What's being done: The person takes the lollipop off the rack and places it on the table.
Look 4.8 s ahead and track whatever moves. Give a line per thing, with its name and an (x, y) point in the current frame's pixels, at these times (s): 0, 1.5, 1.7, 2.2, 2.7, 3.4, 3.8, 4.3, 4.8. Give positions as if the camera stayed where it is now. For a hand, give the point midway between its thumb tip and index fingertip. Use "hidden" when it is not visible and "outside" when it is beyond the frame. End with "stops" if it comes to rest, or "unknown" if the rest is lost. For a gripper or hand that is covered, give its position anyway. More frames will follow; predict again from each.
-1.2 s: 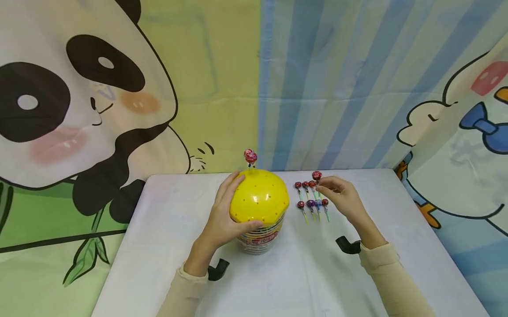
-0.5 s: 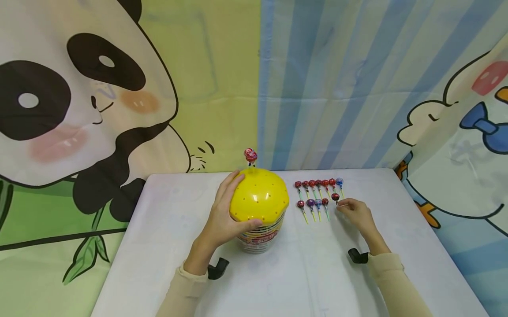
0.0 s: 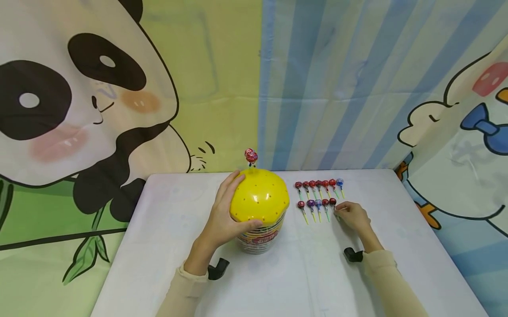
red and pink wrapped lollipop: (252, 158) (252, 158) (252, 158) (253, 158) (254, 151) (309, 159) (338, 180) (343, 200) (341, 202)
right hand: (335, 211) (278, 166) (263, 165) (251, 169) (253, 164) (308, 170) (337, 190) (346, 210) (344, 212)

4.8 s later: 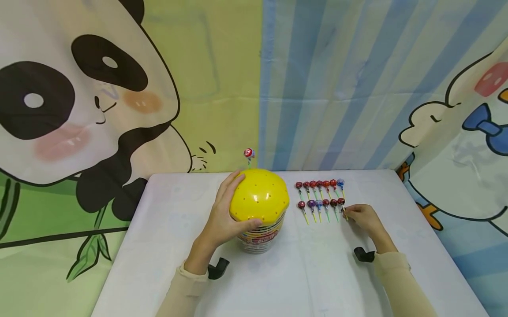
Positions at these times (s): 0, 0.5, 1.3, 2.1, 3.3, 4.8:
blue, white and red wrapped lollipop: (248, 153) (248, 153) (248, 153) (249, 154) (298, 158) (349, 204)
right hand: (344, 212) (344, 212) (302, 168) (248, 162) (297, 170) (353, 213)

